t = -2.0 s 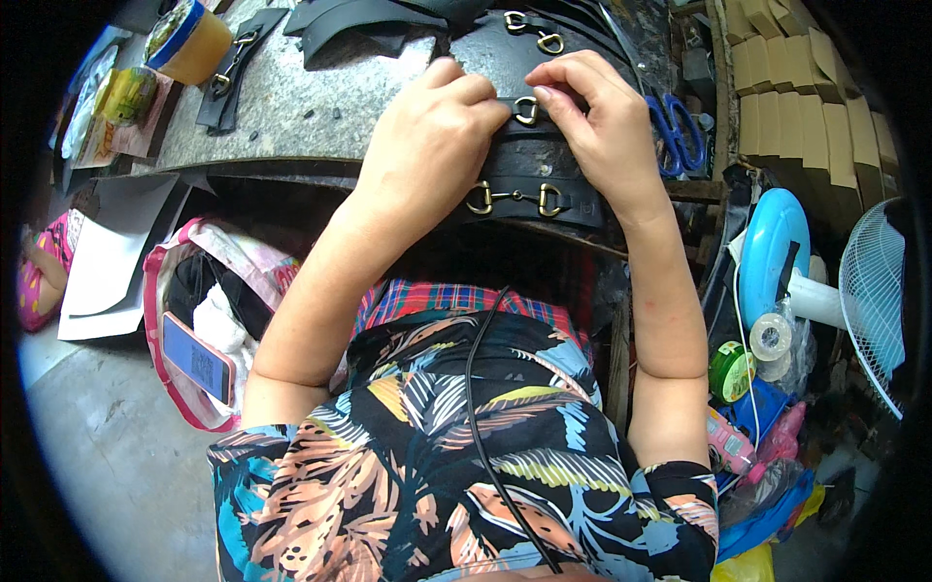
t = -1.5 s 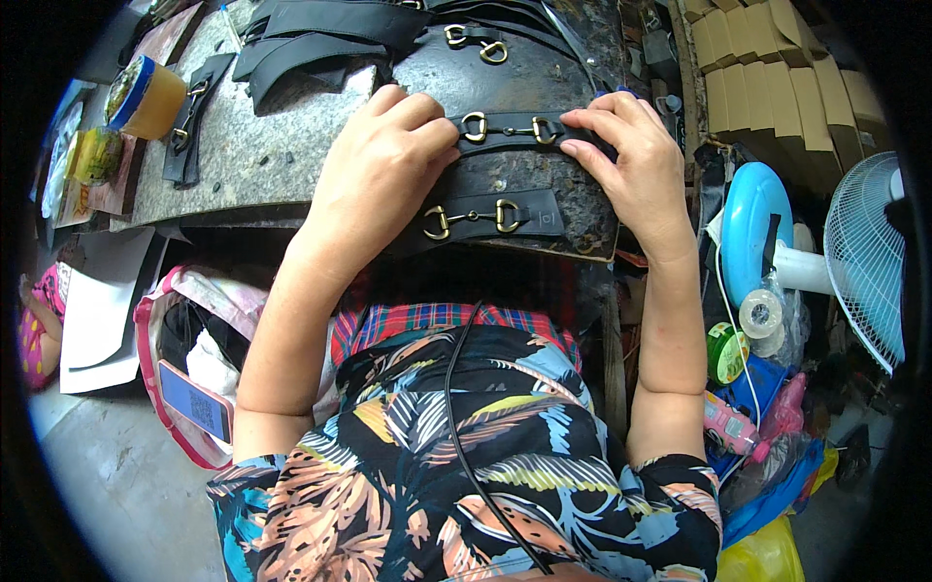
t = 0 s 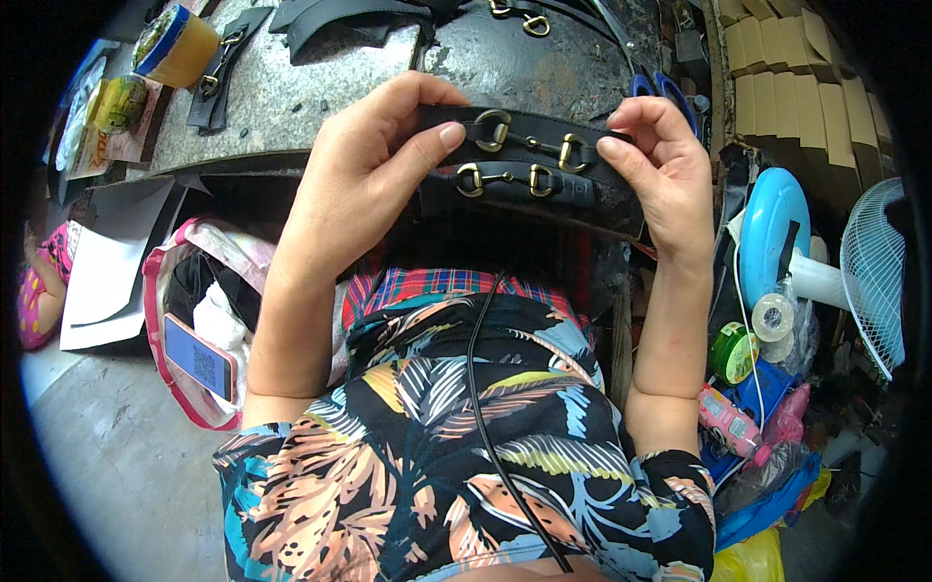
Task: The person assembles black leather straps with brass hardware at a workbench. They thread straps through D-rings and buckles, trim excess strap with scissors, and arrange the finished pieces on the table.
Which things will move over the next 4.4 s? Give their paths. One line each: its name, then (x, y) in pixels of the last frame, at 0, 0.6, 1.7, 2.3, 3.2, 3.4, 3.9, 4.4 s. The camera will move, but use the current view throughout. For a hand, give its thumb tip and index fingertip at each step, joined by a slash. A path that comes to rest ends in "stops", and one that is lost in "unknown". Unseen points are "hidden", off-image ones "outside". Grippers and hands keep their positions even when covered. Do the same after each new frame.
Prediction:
black leather strap with brass horsebit: (527, 141) (562, 163) (571, 100) (563, 96) (566, 112) (554, 106) (535, 99) (528, 99)
left hand: (453, 133)/(457, 109) (502, 143)/(519, 123) (535, 123)/(540, 120) (535, 130)/(520, 122) (493, 120)/(487, 114) (476, 106)/(468, 87) (517, 98)/(503, 82) (503, 98)/(501, 84)
right hand: (597, 145)/(608, 114) (593, 160)/(593, 119) (573, 123)/(568, 97) (555, 147)/(548, 139) (661, 116)/(640, 82) (608, 122)/(626, 99) (561, 109)/(561, 89) (557, 106)/(553, 89)

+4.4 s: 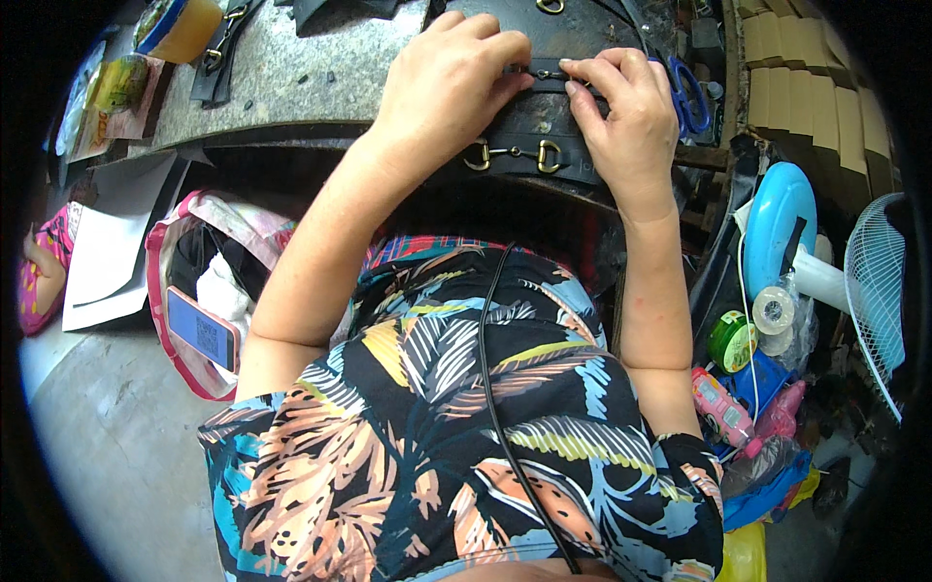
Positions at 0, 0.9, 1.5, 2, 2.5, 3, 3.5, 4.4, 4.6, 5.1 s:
black leather strap with brass horsebit: (542, 76) (556, 82) (539, 76) (543, 76) (538, 75) (533, 76) (540, 73) (534, 153) (506, 136) (251, 21)
black leather strap with brass horsebit: (514, 156) (514, 156) (517, 155) (516, 155) (514, 151) (497, 148) (512, 152) (539, 163) (512, 148) (252, 26)
left hand: (516, 74)/(514, 59) (512, 108)/(545, 84) (476, 172)/(496, 141) (477, 118)/(492, 81) (464, 168)/(487, 148) (467, 165)/(481, 144) (491, 102)/(503, 49) (487, 173)/(514, 109) (459, 168)/(474, 103) (268, 51)/(236, 27)
right hand: (570, 85)/(568, 67) (582, 102)/(569, 85) (600, 83)/(590, 68) (600, 101)/(602, 70) (590, 91)/(575, 68) (549, 154)/(517, 137) (601, 92)/(604, 54) (571, 175)/(560, 132) (557, 156)/(555, 100) (555, 103)/(553, 76)

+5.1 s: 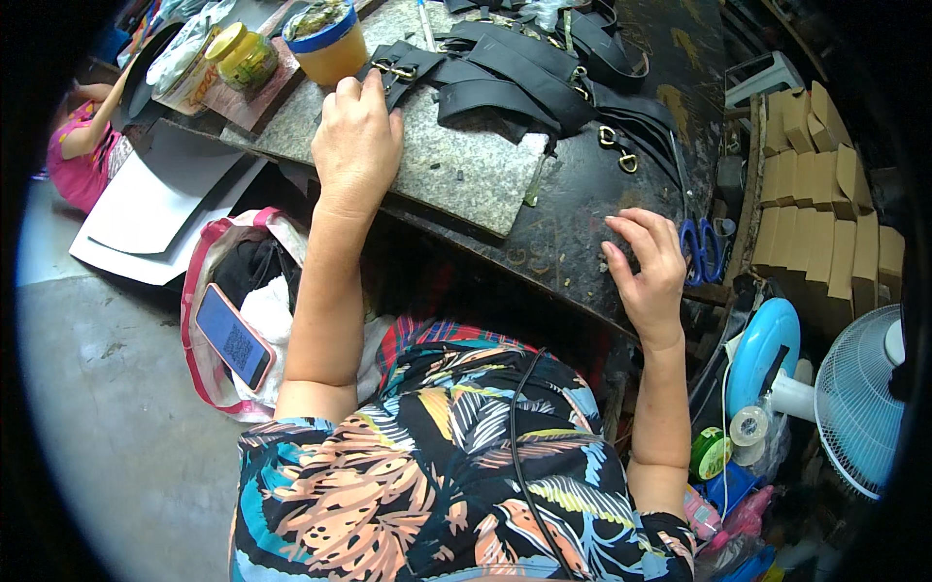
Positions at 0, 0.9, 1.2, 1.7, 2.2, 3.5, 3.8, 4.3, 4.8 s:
black leather strap with brass horsebit: (387, 79) (400, 75) (381, 101) stops
black leather strap with brass horsebit: (387, 84) (400, 80) (380, 107) stops
plain black leather strap: (492, 97) (492, 97) (507, 99) (604, 174) (616, 246) (608, 247) stops
plain black leather strap: hidden hidden (507, 112) (607, 187) (613, 267) (593, 227) stops
brass horsebit with leather tabs: (610, 140) (610, 140) (610, 140) (610, 140) (609, 137) (618, 187) (609, 187) (618, 167) (618, 169)
left hand: (390, 113)/(371, 76) (404, 107)/(404, 67) (464, 97)/(486, 68) (565, 184)/(582, 161) (594, 263)/(618, 224) (607, 191)/(604, 175) (605, 181)/(602, 183) (580, 163)/(596, 140) (575, 147)/(577, 140)
right hand: (608, 243)/(614, 223) (588, 177)/(592, 162) (525, 136)/(541, 102) (620, 208)/(610, 167) (616, 152)/(624, 132) (651, 172)/(635, 170) (640, 179)/(628, 178) (673, 162)/(661, 165) (657, 180)/(669, 174)

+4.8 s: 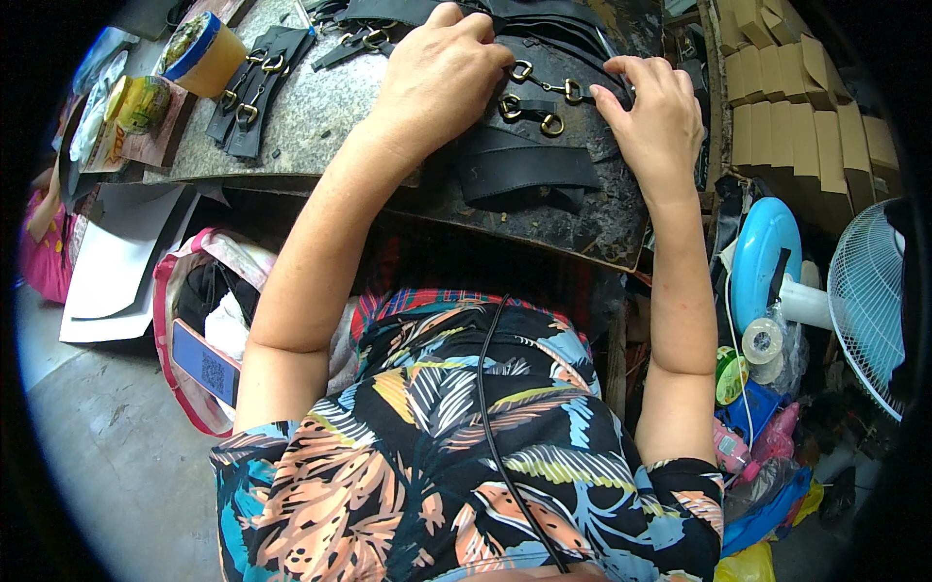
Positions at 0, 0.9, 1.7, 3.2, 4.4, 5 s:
brass horsebit with leather tabs: (532, 115) (545, 90) (537, 80) (478, 123) (485, 118) (487, 120)
stack of black leather straps: (400, 10) (400, 10) (400, 10) (400, 10) outside outside
left hand: (489, 71)/(489, 63) (547, 100)/(548, 67) (493, 50)/(504, 37) (432, 129)/(442, 112) (445, 129)/(452, 114) (446, 132)/(452, 117)
right hand: (596, 86)/(609, 77) (574, 78)/(559, 70) (559, 100)/(544, 78) (545, 45)/(544, 22) outside outside

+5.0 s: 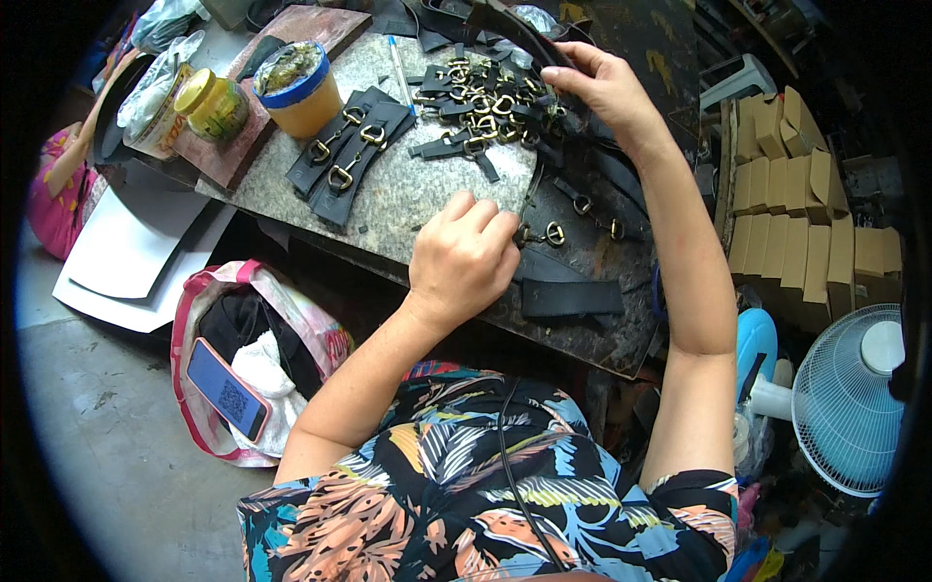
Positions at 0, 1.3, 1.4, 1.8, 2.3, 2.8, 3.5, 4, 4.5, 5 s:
brass horsebit with leather tabs: (599, 217) (599, 217) (599, 217) (599, 217) (599, 217) (599, 217) (599, 217) (575, 204) stops
brass horsebit with leather tabs: (536, 236) (549, 236) (551, 236) (555, 236) (551, 235) (547, 236) (478, 215) stops
stack of black leather straps: (521, 32) (482, 125) (482, 125) (482, 125) (482, 125) (482, 125) (482, 125) (488, 119) (456, 109) (446, 109)
thin green tie strip: hidden (551, 104) (551, 104) (566, 135) (562, 154) stops
left hand: (500, 238)/(508, 227) (495, 238)/(505, 230) (492, 236)/(505, 229) (488, 236)/(501, 228) (487, 235)/(499, 228) (486, 229)/(501, 215) (438, 178)/(455, 155) (483, 107)/(497, 90) (414, 73)/(423, 47) (381, 74)/(391, 61)
right hand: (534, 77)/(531, 55) (585, 114)/(579, 86) (562, 118)/(557, 89) (570, 104)/(572, 94) (553, 85)/(547, 68) (588, 100)/(581, 80) (615, 198)/(612, 181) (566, 190)/(565, 170) (571, 154)/(565, 147) (551, 134)/(555, 122)

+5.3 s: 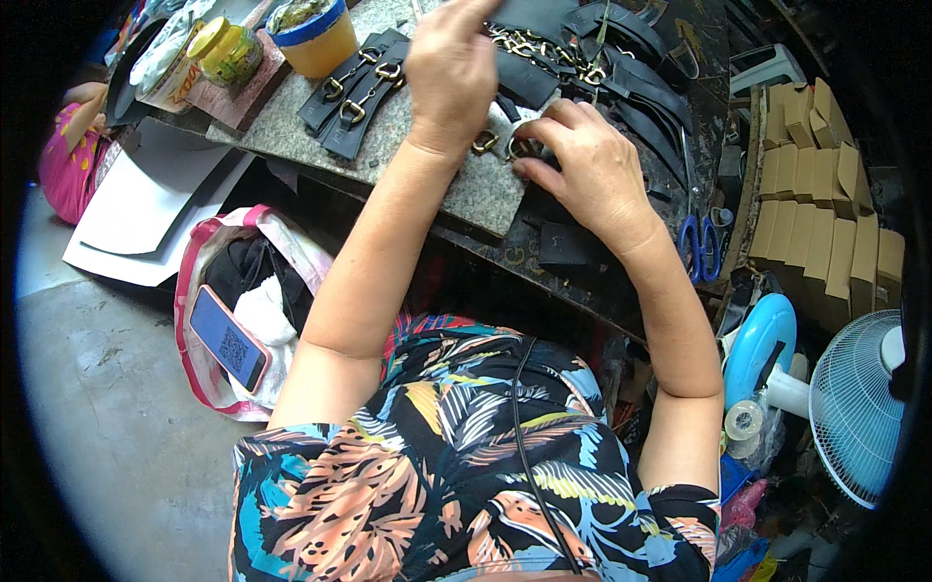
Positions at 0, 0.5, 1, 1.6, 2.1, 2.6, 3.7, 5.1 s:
plain black leather strap: (575, 244) (575, 244) (575, 244) (597, 241) (596, 235) (600, 235) (585, 185) (589, 199)
plain black leather strap: (553, 214) (553, 214) (553, 214) (593, 260) (598, 253) (604, 253) (598, 244) (598, 244)
brass horsebit with leather tabs: (527, 147) (541, 125) (621, 168) stops
stack of black leather straps: (517, 51) (503, 64) stops
blue-handled scissors: (698, 230) (698, 230) (698, 230) (698, 230) (698, 230) (689, 217) (706, 193) (706, 193)
left hand: (468, 37)/outside (516, 151)/(526, 119) (492, 148)/(502, 123) (549, 240)/(564, 222) (551, 233)/(572, 214) (560, 240)/(573, 219) (533, 187)/(551, 165) (522, 203)/(531, 190)
right hand: (522, 161)/(531, 135) (552, 121)/(548, 112) (663, 212)/(665, 191) (693, 272)/(698, 262) (672, 210)/(686, 182) (680, 212)/(688, 184) (623, 204)/(624, 190) (631, 187)/(643, 170)

